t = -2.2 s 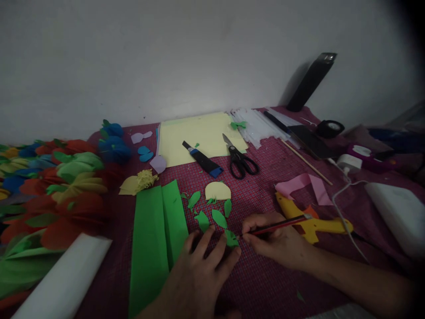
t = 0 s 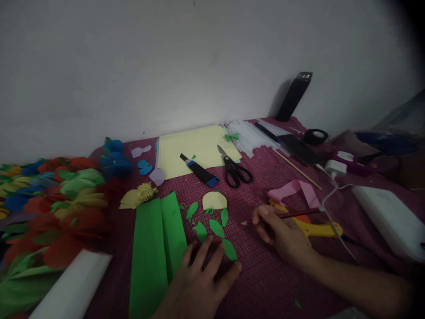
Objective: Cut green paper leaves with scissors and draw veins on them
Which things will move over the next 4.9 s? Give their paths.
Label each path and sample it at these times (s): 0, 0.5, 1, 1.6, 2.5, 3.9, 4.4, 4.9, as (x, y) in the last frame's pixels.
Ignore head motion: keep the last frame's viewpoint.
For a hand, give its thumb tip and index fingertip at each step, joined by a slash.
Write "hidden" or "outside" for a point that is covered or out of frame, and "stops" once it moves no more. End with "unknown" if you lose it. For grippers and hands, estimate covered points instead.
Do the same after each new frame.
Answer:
red and black pencil: (282, 216) (276, 215) (275, 231) (272, 235) (279, 231) (272, 235) (275, 238) (273, 243)
left hand: (226, 290)/(240, 266) (230, 304)/(240, 265) (231, 314)/(240, 265) (230, 308)/(237, 263) (232, 311)/(238, 265) outside/(237, 265) stops
right hand: (259, 205)/(253, 222) (252, 207)/(246, 222) (246, 232)/(244, 231) (245, 240)/(243, 241) (249, 236)/(251, 241) (245, 240)/(245, 242) (250, 248)/(251, 255) (249, 250)/(248, 256)

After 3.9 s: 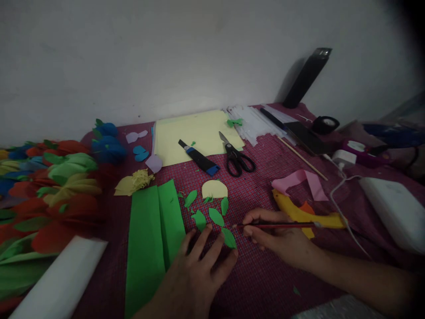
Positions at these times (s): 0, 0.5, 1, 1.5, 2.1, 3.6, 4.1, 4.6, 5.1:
red and black pencil: (274, 225) (277, 229) (275, 233) (276, 234) (276, 221) (267, 230) (272, 223) (268, 228) (265, 230)
left hand: outside/(236, 253) outside/(238, 256) outside/(236, 251) outside/(236, 251) (230, 300)/(236, 251) (216, 277)/(236, 251) (220, 282)/(236, 251) stops
right hand: (246, 229)/(245, 231) (251, 237)/(252, 244) (249, 239)/(247, 245) (247, 241)/(247, 246) (245, 225)/(244, 226) (236, 234)/(236, 239) (243, 229)/(243, 235) (238, 231)/(237, 237) (236, 233)/(235, 238)

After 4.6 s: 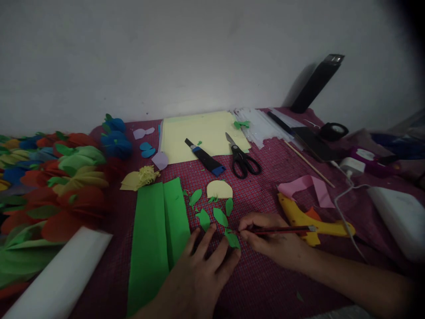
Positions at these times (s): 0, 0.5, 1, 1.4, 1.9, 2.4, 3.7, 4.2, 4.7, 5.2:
red and black pencil: (274, 231) (271, 233) (276, 226) (268, 224) (267, 227) (269, 223) (269, 228) (279, 218) (303, 242) (270, 243)
left hand: (222, 283)/(240, 253) (224, 284)/(240, 253) (221, 280)/(240, 254) (226, 290)/(239, 253) (233, 305)/(240, 253) outside/(240, 254) outside/(241, 253) (236, 318)/(240, 254) outside/(243, 255) outside/(245, 262)
right hand: (243, 233)/(241, 238) (241, 234)/(240, 240) (246, 228)/(240, 228) (242, 234)/(237, 237) (242, 236)/(236, 239) (245, 235)/(241, 240) (247, 240)/(239, 244) (252, 234)/(250, 240) (263, 217)/(255, 211) (244, 229)/(238, 230)

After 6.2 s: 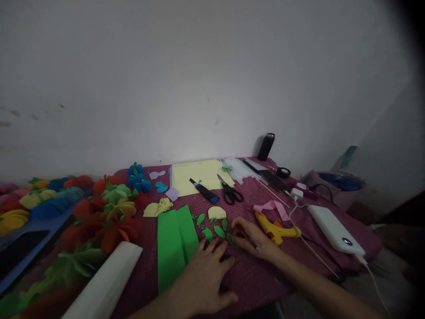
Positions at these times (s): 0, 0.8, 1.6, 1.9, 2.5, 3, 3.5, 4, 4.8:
red and black pencil: (246, 239) (223, 253) (250, 279) (272, 275) (247, 231) (256, 232) (257, 253) (253, 230) (251, 237)
green paper leaf: (230, 237) (237, 224) stops
green paper leaf: (219, 231) (219, 231) (219, 231) (219, 231) (229, 252) (225, 256) (229, 253) (227, 256) (227, 257)
left hand: (241, 299)/(236, 261) (191, 215)/(197, 212) (190, 212)/(195, 207) (203, 228)/(212, 223) (214, 274)/(235, 258) (218, 290)/(233, 260) (228, 290)/(230, 258) (224, 293)/(230, 256) (225, 299)/(231, 261)
right hand: (236, 237)/(234, 231) (223, 235)/(218, 235) (243, 249)/(233, 249) (240, 247)/(240, 248) (238, 232)/(236, 235) (239, 232)/(239, 237) (237, 240)/(233, 244) (238, 232)/(230, 229) (235, 240)/(234, 243)

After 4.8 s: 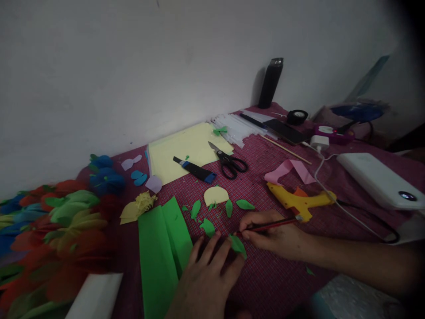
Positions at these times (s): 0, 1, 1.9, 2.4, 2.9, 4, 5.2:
left hand: (243, 313)/(243, 259) (245, 315)/(246, 261) (229, 290)/(238, 261) (224, 298)/(241, 263) (223, 296)/(243, 266) (225, 297)/(244, 258) (229, 302)/(245, 258)

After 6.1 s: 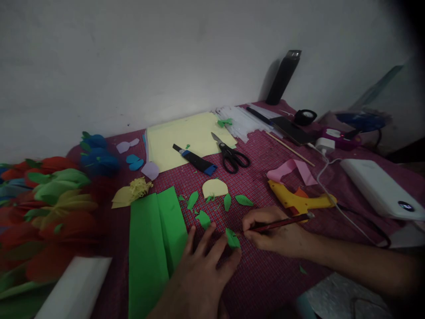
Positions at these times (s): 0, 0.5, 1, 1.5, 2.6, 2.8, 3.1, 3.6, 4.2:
red and black pencil: (274, 224) (274, 226) (279, 224) (276, 230) (277, 209) (270, 222) (266, 227) (267, 228) (269, 230)
right hand: (247, 233)/(249, 238) (248, 235)/(249, 240) (251, 233)/(253, 238) (250, 240)/(251, 245) (248, 215)/(249, 217) (244, 231)/(245, 235) (241, 235)/(242, 238) (242, 235)/(243, 240) (243, 239)/(244, 244)

